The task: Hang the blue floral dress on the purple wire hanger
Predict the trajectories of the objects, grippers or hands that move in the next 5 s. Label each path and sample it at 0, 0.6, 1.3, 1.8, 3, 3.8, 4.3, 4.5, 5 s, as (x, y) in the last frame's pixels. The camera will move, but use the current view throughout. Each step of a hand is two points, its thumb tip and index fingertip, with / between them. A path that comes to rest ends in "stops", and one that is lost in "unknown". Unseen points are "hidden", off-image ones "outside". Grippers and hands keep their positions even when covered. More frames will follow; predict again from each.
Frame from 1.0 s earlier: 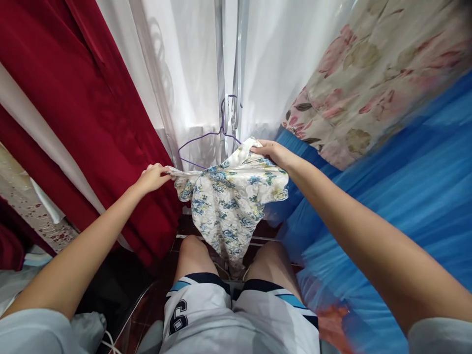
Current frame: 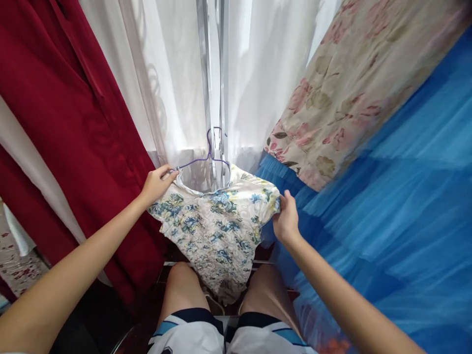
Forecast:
blue floral dress: (218, 228) (164, 272) (209, 239) (217, 230) (229, 218) (220, 212) stops
purple wire hanger: (211, 169) (152, 189) (240, 185) (223, 173) (222, 165) stops
black smartphone: hidden hidden hidden hidden hidden (81, 351) (78, 347) (124, 287) (208, 291)
left hand: (177, 172)/(177, 174) (175, 181)/(179, 181) (196, 210)/(213, 205) (198, 251)/(193, 239) (232, 264)/(235, 270) (118, 325)/(90, 329) (108, 338)/(67, 347) (138, 300)/(120, 284) (221, 315)/(198, 275)
right hand: (278, 189)/(261, 194) (207, 296)/(184, 256) (266, 219)/(272, 189) (265, 204)/(262, 171) (231, 212)/(230, 225) (243, 304)/(244, 308) (241, 304)/(241, 307) (224, 293)/(221, 293) (220, 277)/(209, 276)

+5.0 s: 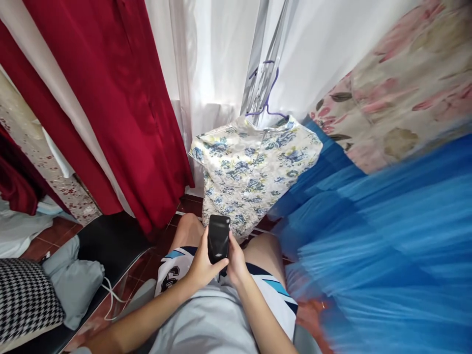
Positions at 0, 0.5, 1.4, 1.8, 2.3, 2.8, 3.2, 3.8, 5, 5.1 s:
black smartphone: (218, 239) (216, 238) (216, 237) (210, 239) (199, 229) (143, 239) (110, 245) (120, 250) stops
right hand: (229, 232)/(219, 229) (227, 230)/(216, 231) (226, 233)/(217, 229) (217, 239)/(212, 235) (219, 238)/(211, 235) (240, 229)/(234, 226) (247, 239)/(243, 237) (242, 240)/(239, 238) (253, 158)/(252, 169) (252, 167)/(251, 178)

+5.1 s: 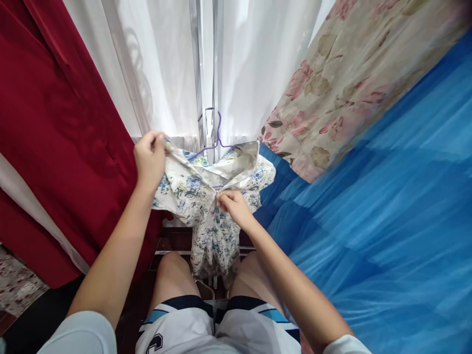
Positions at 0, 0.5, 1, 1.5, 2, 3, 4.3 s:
blue floral dress: (214, 202) (235, 217) (239, 277) (257, 286) (216, 250) (198, 215) (220, 212)
left hand: (164, 141)/(171, 143) (201, 216)/(204, 219) (253, 242)/(256, 250) (241, 282)/(234, 280) (166, 209)/(168, 209) (168, 166)/(170, 169) (156, 174)/(160, 174)
right hand: (218, 196)/(218, 206) (252, 227)/(251, 237) (230, 267)/(227, 251) (259, 269)/(257, 264) (251, 241)/(252, 235) (230, 190)/(234, 196) (290, 165)/(265, 171)

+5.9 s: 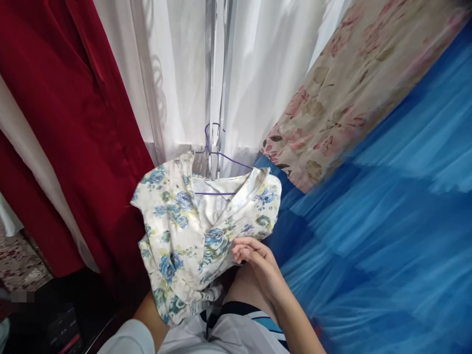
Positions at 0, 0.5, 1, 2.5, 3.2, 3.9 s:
blue floral dress: (201, 231) (201, 219) (200, 207) (200, 209) (223, 258) (209, 221)
right hand: (243, 249)/(234, 243) (210, 236)/(212, 241) (203, 232)/(208, 241) (205, 209)/(209, 213) (222, 236)/(219, 233) (224, 173)/(227, 176)

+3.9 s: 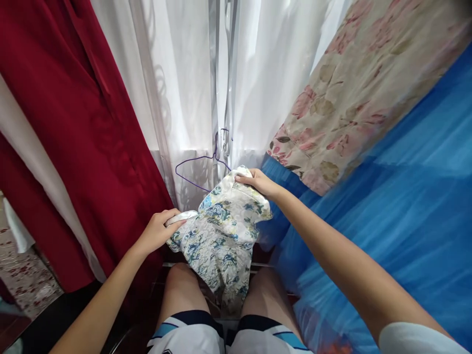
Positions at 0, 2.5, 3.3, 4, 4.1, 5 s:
blue floral dress: (223, 231) (211, 216) (226, 220) (232, 220) (231, 217) (229, 228)
purple wire hanger: (213, 170) (232, 164) (234, 176) stops
left hand: (185, 222)/(184, 225) (169, 212)/(187, 200) (215, 255)/(215, 246) (233, 271)/(234, 278) (237, 272)/(237, 282) (239, 182)/(239, 186)
right hand: (235, 179)/(238, 183) (264, 196)/(267, 177) (232, 259)/(232, 264) (236, 269)/(239, 282) (246, 253)/(246, 265) (241, 183)/(240, 193)

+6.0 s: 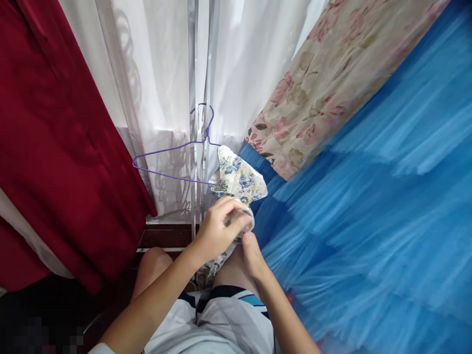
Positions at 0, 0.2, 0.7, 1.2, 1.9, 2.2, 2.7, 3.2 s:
blue floral dress: (237, 197) (236, 203) (245, 243) (236, 252) (185, 218) (185, 219) (185, 222) (181, 215)
left hand: (249, 216)/(250, 217) (252, 225)/(263, 209) (227, 224)/(238, 223) (206, 242)/(206, 235) (123, 167)/(132, 166) (134, 166)/(139, 164) (135, 163)/(141, 159) (152, 149)/(159, 146)
right hand: (241, 231)/(227, 219) (229, 238)/(225, 219) (246, 246)/(241, 241) (252, 243)/(253, 246) (226, 185)/(218, 169) (222, 191)/(214, 189) (219, 194)/(212, 196) (216, 198)/(209, 198)

